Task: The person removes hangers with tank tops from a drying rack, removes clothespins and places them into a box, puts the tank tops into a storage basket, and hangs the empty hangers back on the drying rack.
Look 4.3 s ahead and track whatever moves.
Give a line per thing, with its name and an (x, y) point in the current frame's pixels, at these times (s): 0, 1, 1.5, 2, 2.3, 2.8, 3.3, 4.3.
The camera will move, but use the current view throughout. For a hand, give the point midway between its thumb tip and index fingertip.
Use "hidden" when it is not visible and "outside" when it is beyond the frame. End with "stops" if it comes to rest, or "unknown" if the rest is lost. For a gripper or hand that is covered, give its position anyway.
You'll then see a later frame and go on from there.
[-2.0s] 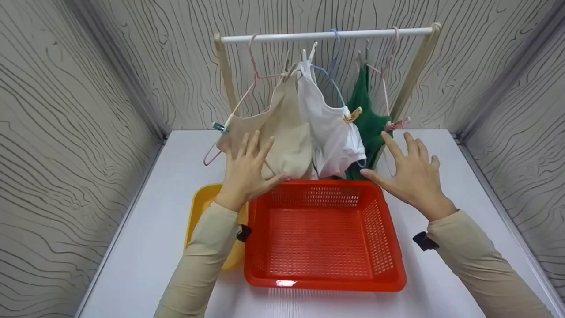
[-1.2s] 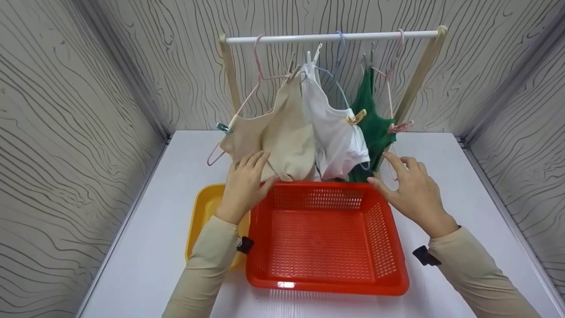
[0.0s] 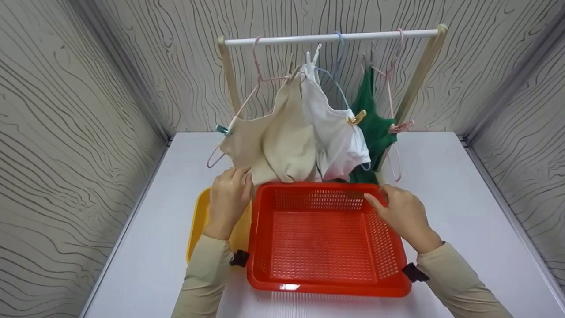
left hand: (257, 179) (222, 163) (226, 152) (232, 150) stops
right hand: (379, 203) (363, 212) (358, 213) (359, 214) (359, 214) (358, 215) (352, 215) (327, 208)

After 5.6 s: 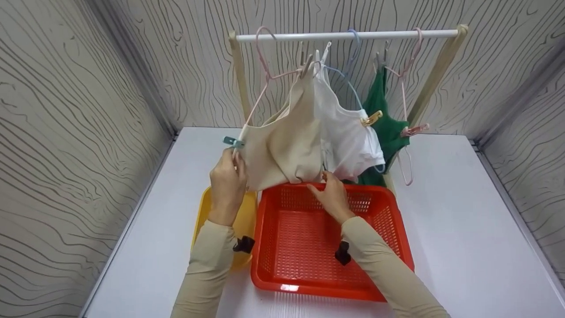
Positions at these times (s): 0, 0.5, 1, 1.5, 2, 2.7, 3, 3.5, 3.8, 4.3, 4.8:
pink hanger: (268, 78) (268, 82) (265, 87) (269, 91) (269, 89) (267, 86) (266, 84) (265, 83) (265, 84) (263, 87) (262, 90)
beige tank top: (286, 143) (286, 146) (284, 147) (286, 149) (286, 149) (286, 150) (288, 148) (289, 146) (290, 146) (290, 155) (292, 162)
teal clothespin: (233, 142) (233, 146) (232, 153) (234, 156) (234, 156) (230, 156) (228, 157) (228, 157) (225, 158) (221, 161) (218, 163)
left hand: (247, 160) (247, 164) (246, 170) (249, 174) (247, 174) (245, 174) (243, 173) (243, 175) (240, 176) (236, 177) (232, 180)
right hand: (321, 187) (316, 184) (312, 181) (311, 182) (312, 179) (323, 163) (328, 157) (332, 150) (337, 146) (345, 147) (352, 152)

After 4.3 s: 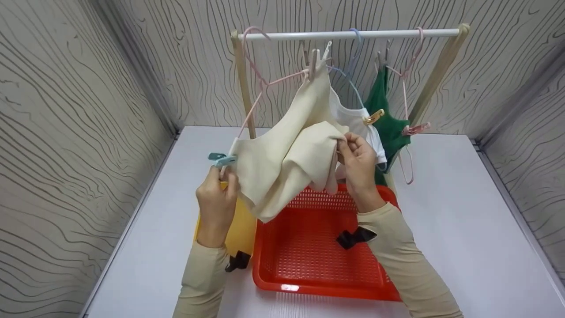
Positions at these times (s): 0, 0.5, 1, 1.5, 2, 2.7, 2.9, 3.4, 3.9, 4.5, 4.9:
pink hanger: (265, 86) (264, 89) (264, 94) (257, 107) (259, 117) (270, 127) (277, 130) (305, 142) (325, 154) (347, 174) (349, 180)
beige tank top: (291, 154) (294, 160) (297, 173) (295, 186) (298, 191) (308, 197) (311, 200) (321, 213) (324, 225) (327, 236) (326, 239)
teal clothespin: (222, 159) (220, 161) (220, 164) (211, 176) (210, 182) (217, 187) (220, 188) (236, 189) (251, 190) (267, 195) (271, 198)
pale pink clothespin: (312, 64) (316, 66) (317, 73) (313, 87) (321, 95) (345, 105) (354, 113) (382, 135) (399, 158) (411, 186) (412, 195)
left hand: (238, 175) (234, 178) (234, 184) (224, 196) (222, 203) (231, 203) (236, 202) (249, 204) (263, 206) (277, 210) (278, 216)
right hand: (346, 145) (354, 151) (352, 165) (348, 181) (347, 192) (345, 204) (346, 206) (348, 215) (350, 224) (354, 250) (342, 253)

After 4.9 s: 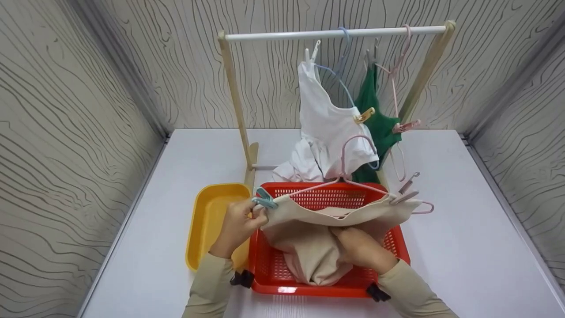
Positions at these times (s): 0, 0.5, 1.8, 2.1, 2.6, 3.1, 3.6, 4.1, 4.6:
right hand: (338, 252) (342, 269) (363, 251) (373, 249) (391, 240) (423, 219) (409, 223) stops

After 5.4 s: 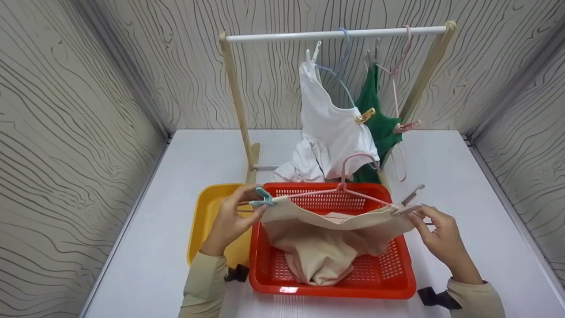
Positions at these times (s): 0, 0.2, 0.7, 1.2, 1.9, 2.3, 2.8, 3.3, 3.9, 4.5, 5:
teal clothespin: (263, 198) (264, 197) (263, 199) (262, 198) (252, 191) (246, 186) (241, 185) (236, 191) (231, 195) (231, 210) (233, 222)
left hand: (272, 207) (273, 205) (273, 208) (272, 208) (260, 200) (255, 194) (249, 191) (246, 198) (245, 204) (245, 220) (247, 232)

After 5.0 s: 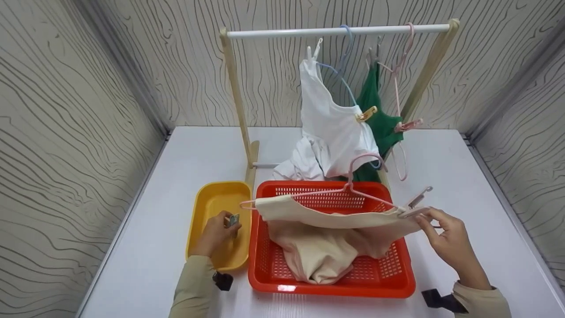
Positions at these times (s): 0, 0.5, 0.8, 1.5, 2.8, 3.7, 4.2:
teal clothespin: (232, 221) (238, 232) (241, 240) stops
left hand: (246, 230) (250, 242) (247, 244) (248, 236) (246, 210) (251, 204) (261, 201)

